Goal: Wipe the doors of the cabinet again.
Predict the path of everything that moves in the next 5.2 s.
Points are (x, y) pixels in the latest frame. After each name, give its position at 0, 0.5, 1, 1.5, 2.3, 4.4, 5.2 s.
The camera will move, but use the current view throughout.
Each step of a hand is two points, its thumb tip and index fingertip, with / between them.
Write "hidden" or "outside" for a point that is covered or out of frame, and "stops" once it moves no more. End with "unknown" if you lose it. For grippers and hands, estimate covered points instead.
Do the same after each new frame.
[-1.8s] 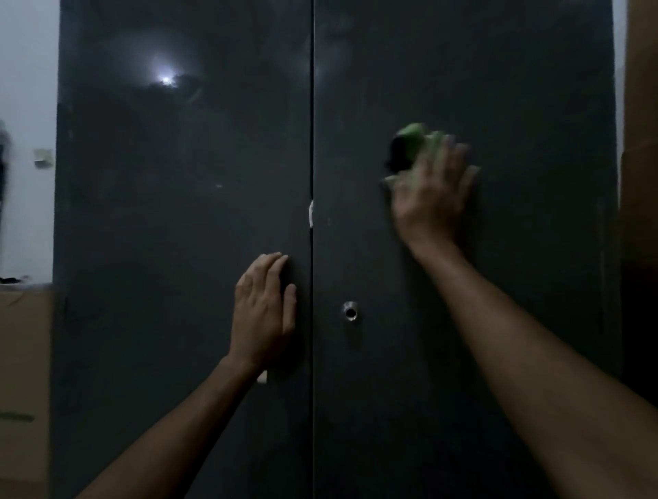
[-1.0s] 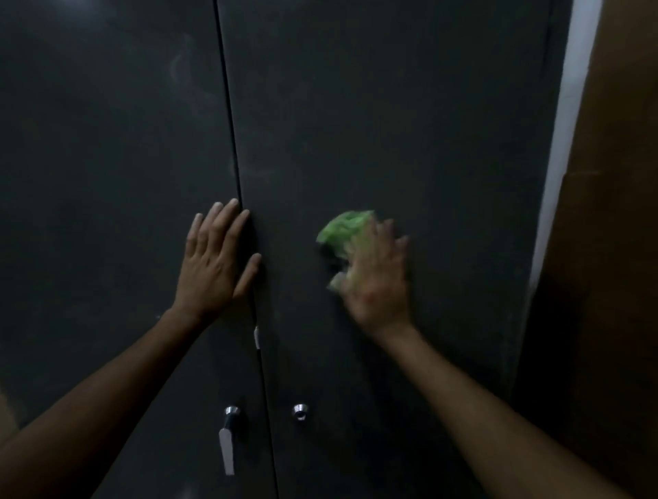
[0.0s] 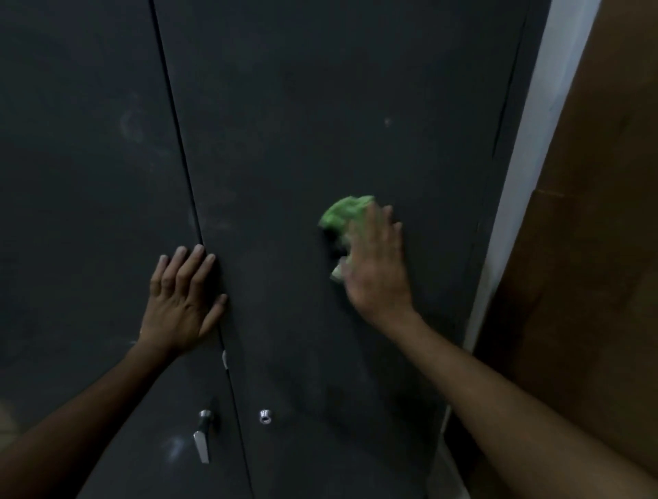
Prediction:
green cloth with black trim: (349, 228) (226, 188) (173, 188) (69, 283) (87, 357) (14, 391) (42, 188)
left hand: (223, 292)/(205, 251) (246, 259)/(231, 233) (211, 195)/(161, 179) (86, 270)/(49, 285) (109, 351)/(74, 353) (14, 375)/(8, 383) (97, 209)/(65, 163)
right hand: (343, 258)/(354, 216) (239, 221)/(230, 169) (252, 213)/(223, 176) (229, 228)/(212, 195) (226, 228)/(215, 196) (228, 229)/(216, 195) (227, 233)/(216, 196)

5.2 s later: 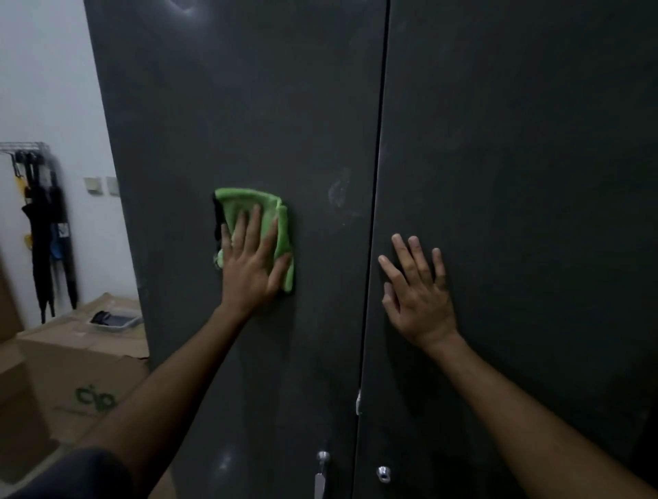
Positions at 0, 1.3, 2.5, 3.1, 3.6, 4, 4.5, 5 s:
green cloth with black trim: (253, 235) (394, 194) (380, 110) (467, 25) outside outside (380, 61) outside
left hand: (285, 254)/(271, 216) (400, 241)/(407, 166) (321, 146)/(320, 102) (325, 148)/(320, 102) (326, 150)/(319, 103) (327, 152)/(320, 103) (324, 149)/(319, 103) (316, 142)/(313, 106)
right hand: (389, 286)/(386, 252) (400, 216)/(408, 200) (361, 151)/(376, 105) (433, 69)/(465, 15) outside outside (380, 112)/(379, 66) (331, 53)/outside

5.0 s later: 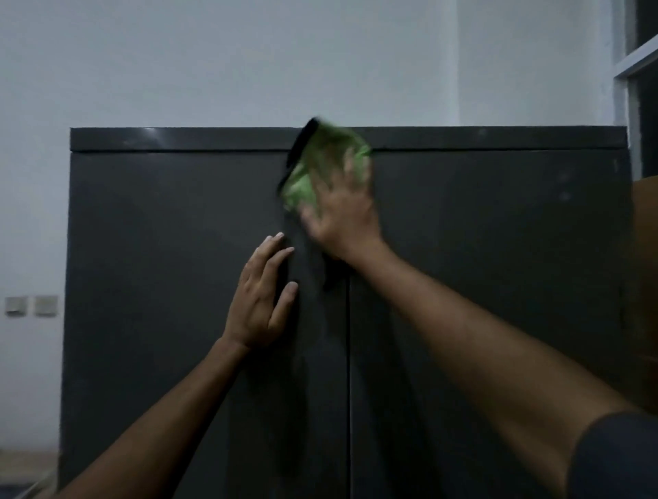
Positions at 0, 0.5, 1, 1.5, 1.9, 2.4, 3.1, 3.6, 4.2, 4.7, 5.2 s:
green cloth with black trim: (324, 170) (296, 161) (262, 167) (289, 194) (224, 224) (119, 200) (87, 170) (82, 228) (94, 356) (65, 477) (124, 430)
left hand: (293, 279)/(288, 247) (149, 271)/(131, 238) (142, 278)/(116, 240) (115, 268)/(113, 232) (77, 239)/(80, 215) (27, 227)/(91, 221) (8, 220)/(92, 225) (13, 228)/(87, 229) (17, 281)/(81, 270) (10, 316)/(70, 298) (52, 360)/(64, 319)
right hand: (303, 206)/(315, 165) (265, 191)/(284, 150) (230, 200)/(252, 161) (256, 209)/(288, 175) (198, 248)/(229, 211) (115, 232)/(120, 193) (79, 208)/(86, 168) (73, 269)/(75, 228) (76, 398)/(69, 360) outside/(58, 484) (137, 455)/(113, 434)

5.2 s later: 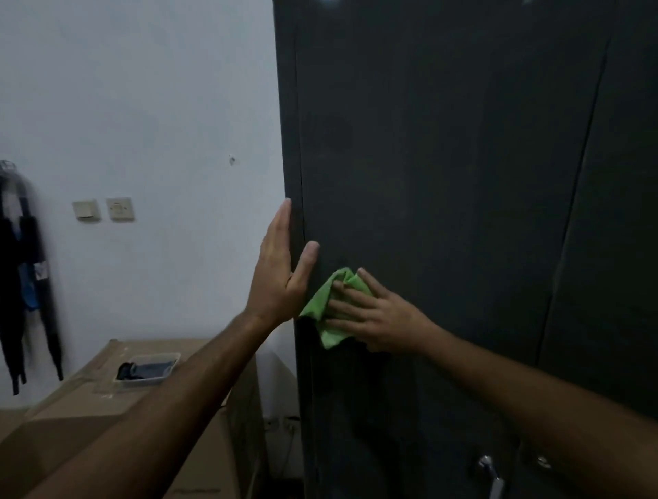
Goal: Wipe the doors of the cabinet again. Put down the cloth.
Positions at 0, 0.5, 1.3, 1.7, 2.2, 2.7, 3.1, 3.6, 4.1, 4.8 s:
green cloth with black trim: (337, 306) (363, 361) (360, 334) (337, 376) (262, 472) outside (118, 485) (81, 431) (117, 382) (137, 350)
left hand: (311, 239)/(289, 202) (329, 261)/(305, 217) (330, 305)/(328, 299) (308, 331)/(314, 323) (252, 360)/(270, 389) (158, 483)/(143, 440) (70, 496)/(79, 448) (34, 393)/(56, 403) (98, 370)/(110, 365) (118, 355)/(116, 349)
right hand: (356, 324)/(331, 309) (387, 380)/(360, 364) (371, 314)/(349, 306) (345, 297)/(337, 305) (280, 417)/(282, 420) (237, 418)/(231, 414) (155, 442)/(150, 426) (111, 374)/(115, 383) (110, 392)/(125, 370) (154, 344)/(159, 335)

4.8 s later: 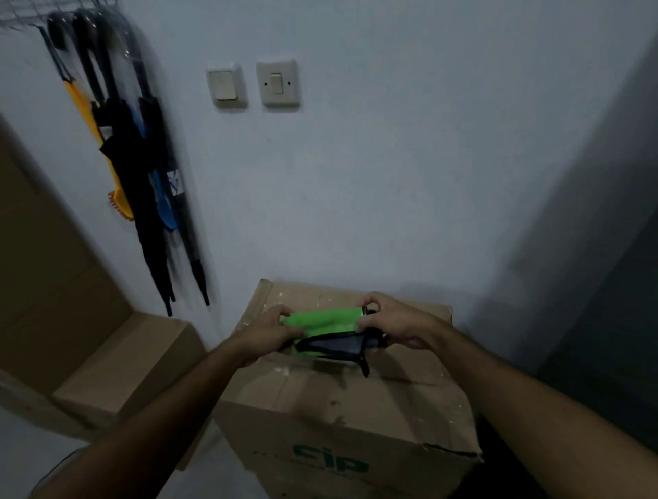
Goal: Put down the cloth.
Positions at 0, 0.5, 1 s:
left hand: (304, 335)/(297, 323) (308, 323)/(304, 313) (309, 322)/(309, 316)
right hand: (356, 331)/(358, 313) (347, 323)/(355, 315) (347, 321)/(358, 303)

